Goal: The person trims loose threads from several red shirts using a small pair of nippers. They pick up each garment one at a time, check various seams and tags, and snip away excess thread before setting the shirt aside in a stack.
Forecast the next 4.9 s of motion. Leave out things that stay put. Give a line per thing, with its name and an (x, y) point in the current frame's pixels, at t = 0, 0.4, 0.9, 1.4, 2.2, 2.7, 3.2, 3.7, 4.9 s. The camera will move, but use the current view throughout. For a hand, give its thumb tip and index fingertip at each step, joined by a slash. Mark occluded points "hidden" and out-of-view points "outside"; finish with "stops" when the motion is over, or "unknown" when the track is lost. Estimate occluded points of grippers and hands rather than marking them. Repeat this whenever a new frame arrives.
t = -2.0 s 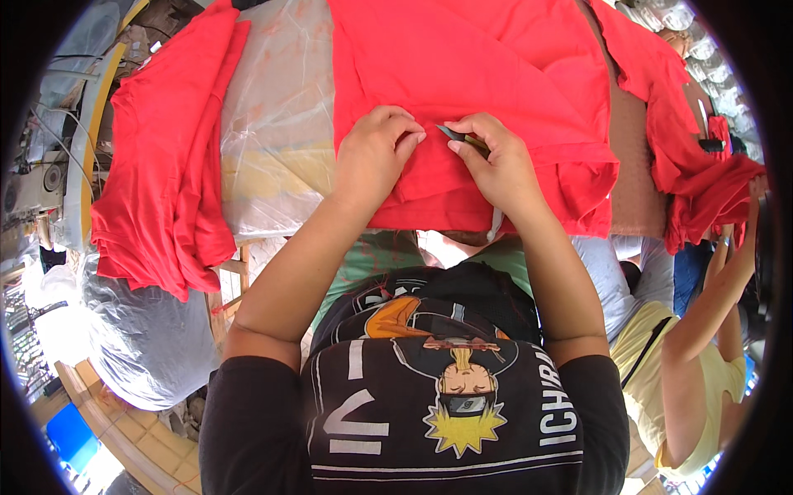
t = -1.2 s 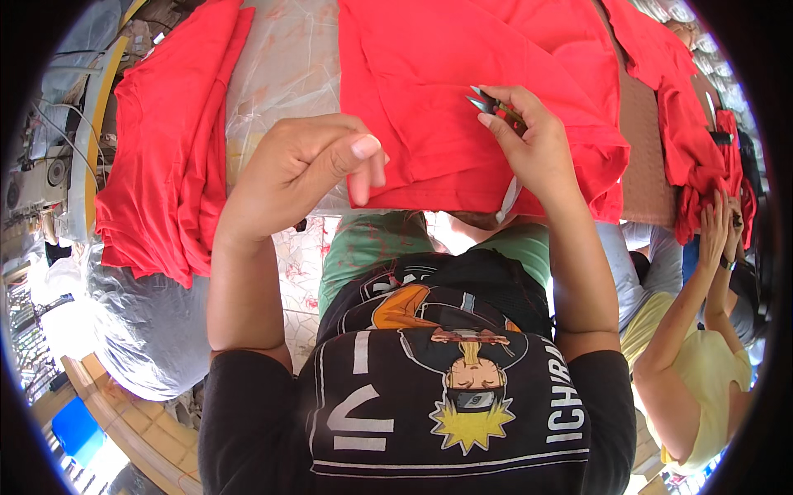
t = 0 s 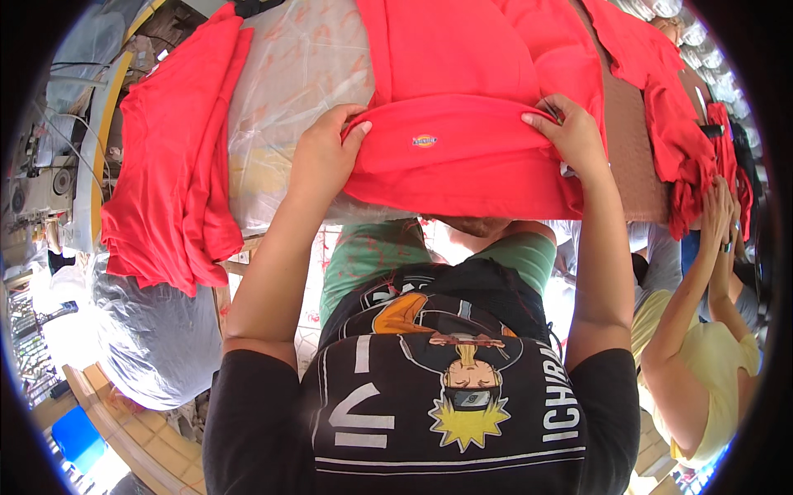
small thread nippers: (553, 113) (457, 113) (435, 142) (437, 146) (437, 150) (457, 138) (556, 106) (614, 133) (592, 175)
red shirt with logo patch and white tag: (478, 89) (477, 91) (474, 93) (475, 93) (474, 93) (478, 86) (478, 86) (501, 81) (494, 96)
left hand: (359, 120)/(356, 111) (394, 141)/(404, 129) (388, 139)/(389, 134) (394, 168)/(398, 148) (393, 140)/(396, 137) (328, 255)/(342, 239) (324, 333)/(367, 323) (459, 127)/(466, 104) (558, 154)/(563, 141)
right hand: (533, 108)/(547, 102) (438, 123)/(451, 96) (426, 149)/(427, 136) (430, 151)/(431, 140) (430, 157)/(430, 145) (444, 148)/(446, 130) (539, 109)/(544, 93) (601, 131)/(608, 113) (581, 182)/(583, 167)

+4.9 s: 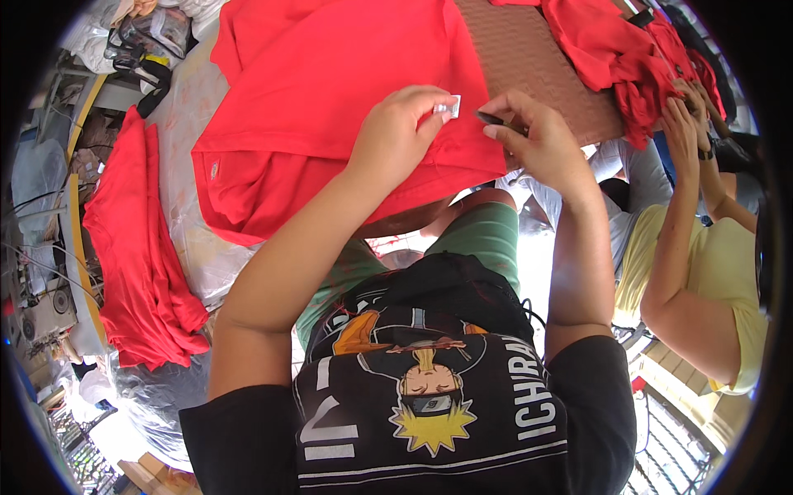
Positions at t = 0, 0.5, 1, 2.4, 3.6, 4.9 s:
small thread nippers: (499, 121) (489, 138) (497, 139) (487, 155) (486, 146) (469, 157)
left hand: (448, 117)/(450, 100) (459, 89)/(452, 82) (442, 157)/(442, 139) (448, 139)/(445, 135) (400, 161)/(394, 144) (428, 157)/(425, 149)
right hand: (489, 134)/(485, 116) (482, 151)/(478, 132) (485, 147)/(480, 130) (472, 162)/(470, 152) (473, 153)/(476, 138) (458, 163)/(457, 149)

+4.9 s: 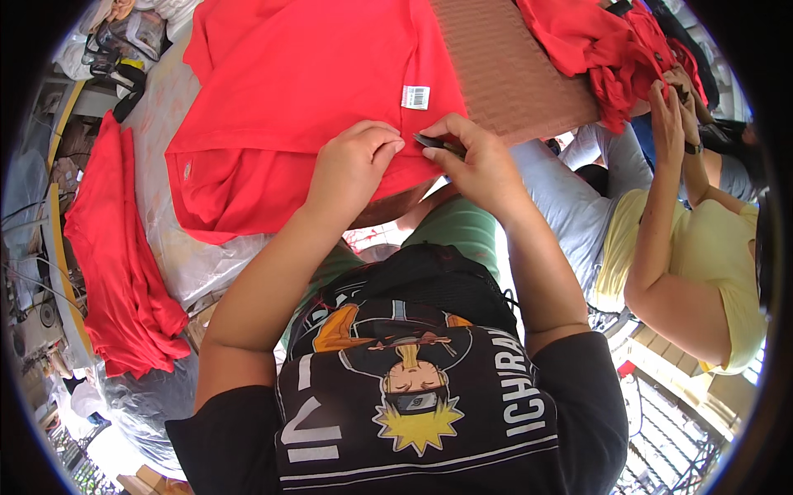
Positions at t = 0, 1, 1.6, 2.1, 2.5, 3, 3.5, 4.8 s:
small thread nippers: (440, 145) (434, 144) (492, 87) (466, 82) (466, 99) (439, 137) (483, 94) (441, 105)
red shirt with logo patch and white tag: (322, 89) (315, 86) (307, 86) (307, 86) (307, 86) (314, 88) (312, 87) (304, 97)
left hand: (398, 147)/(395, 138) (398, 147)/(396, 140) outside/(599, 484) (553, 474)/(579, 457) (392, 131)/(389, 112) (397, 145)/(392, 122) (394, 147)/(389, 132) (374, 222)/(362, 216)
right hand: (429, 151)/(428, 138) (428, 148)/(427, 137) (487, 97)/(478, 78) (464, 92)/(452, 68) (440, 98)/(450, 111) (424, 150)/(443, 146) (464, 112)/(469, 90) (434, 118)/(440, 99)

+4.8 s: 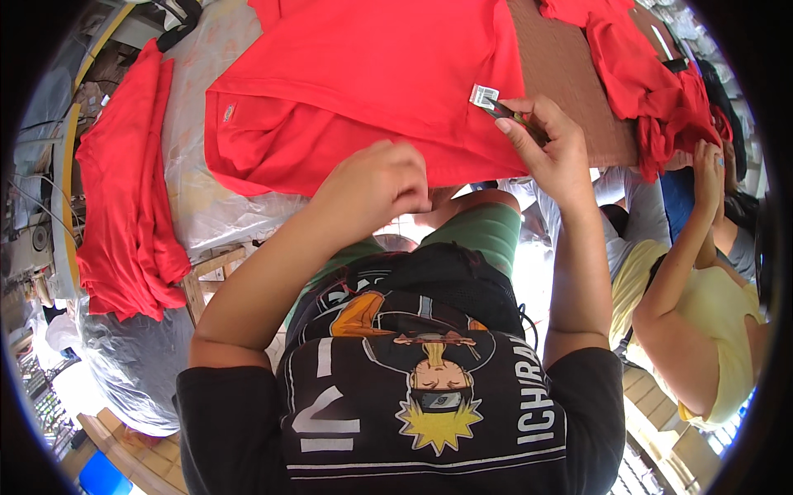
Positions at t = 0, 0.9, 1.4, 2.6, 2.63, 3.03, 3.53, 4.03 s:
small thread nippers: (509, 114) (505, 150) (537, 113) (565, 110) (560, 115) (535, 154) (531, 154) (547, 124)
left hand: (418, 209)/(408, 200) (339, 100)/(351, 87) (342, 67)/(341, 59) (426, 163)/(423, 156) (438, 152)/(437, 145) (491, 138)/(500, 126) (487, 121)/(484, 120) (469, 118)/(469, 108)
right hand: (500, 124)/(510, 108) (501, 160)/(500, 137) (519, 121)/(520, 118) (546, 108)/(540, 104) (543, 110)/(539, 106) (518, 148)/(531, 158) (521, 154)/(527, 160) (528, 119)/(536, 109)

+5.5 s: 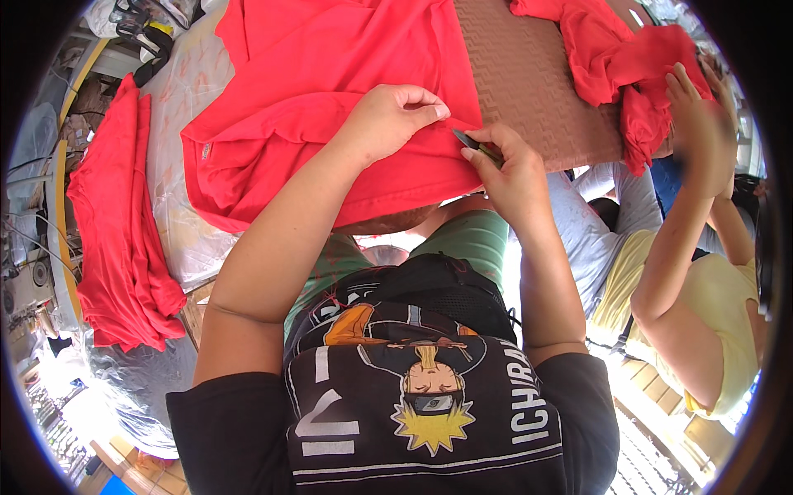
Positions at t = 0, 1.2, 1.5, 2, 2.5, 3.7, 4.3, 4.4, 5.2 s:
small thread nippers: (477, 146) (485, 146) (475, 141) (468, 134) (483, 130) (465, 114) (431, 115) (428, 116) (441, 104)
red shirt with logo patch and white tag: (341, 89) (342, 89) (343, 88) (339, 86) (342, 84) (338, 100) (334, 95) (334, 93) (329, 73)
left hand: (438, 110)/(440, 112) (439, 94)/(441, 102) (440, 94)/(441, 103) (441, 116)/(444, 121) (441, 138)/(443, 120) (69, 226)/(84, 197) (250, 230)/(218, 202) (256, 241)/(226, 209) (214, 204)/(199, 184)
right hand: (468, 151)/(472, 136) (472, 148)/(477, 135) (468, 146)/(474, 131) (466, 140)/(471, 125) (471, 133)/(476, 123) (451, 119)/(451, 99) (405, 120)/(414, 107) (403, 121)/(411, 108) (425, 107)/(431, 92)

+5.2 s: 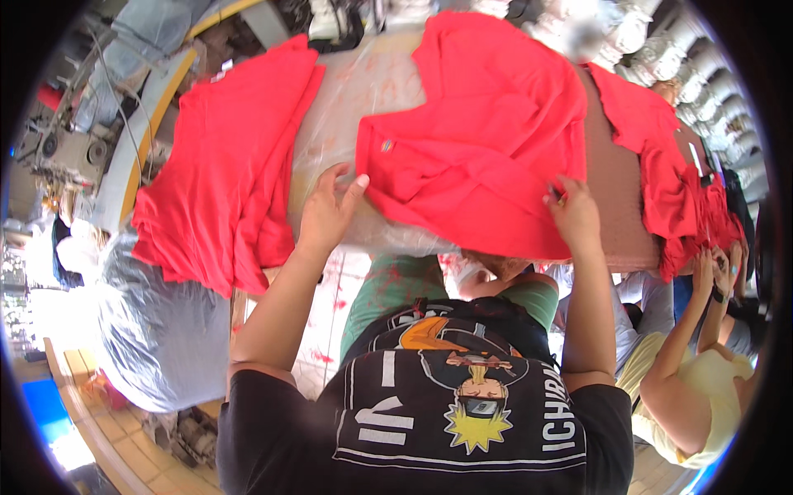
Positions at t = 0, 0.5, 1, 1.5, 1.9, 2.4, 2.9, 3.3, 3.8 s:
small thread nippers: (558, 194) (709, 247) (639, 163) (519, 127) (543, 195) (528, 236) (519, 232) (505, 234) (516, 222)
red shirt with logo patch and white tag: (486, 139) (499, 123) (394, 97) (381, 111) (401, 134) (398, 143) stops
left hand: (371, 191)/(354, 169) (221, 73)/(224, 68) (360, 101)/(357, 88) (425, 180)/(442, 158) (385, 206)/(409, 198) (474, 240)/(473, 233) (476, 244)/(480, 236) (479, 248)/(480, 242) (486, 246)/(488, 241)
right hand: (547, 193)/(553, 183) (671, 223)/(679, 206) (625, 165)/(619, 152) (505, 123)/(510, 116) (521, 192)/(524, 190) (509, 233)/(510, 230) (515, 240)/(519, 218) (506, 241)/(506, 227) (511, 233)/(514, 212)

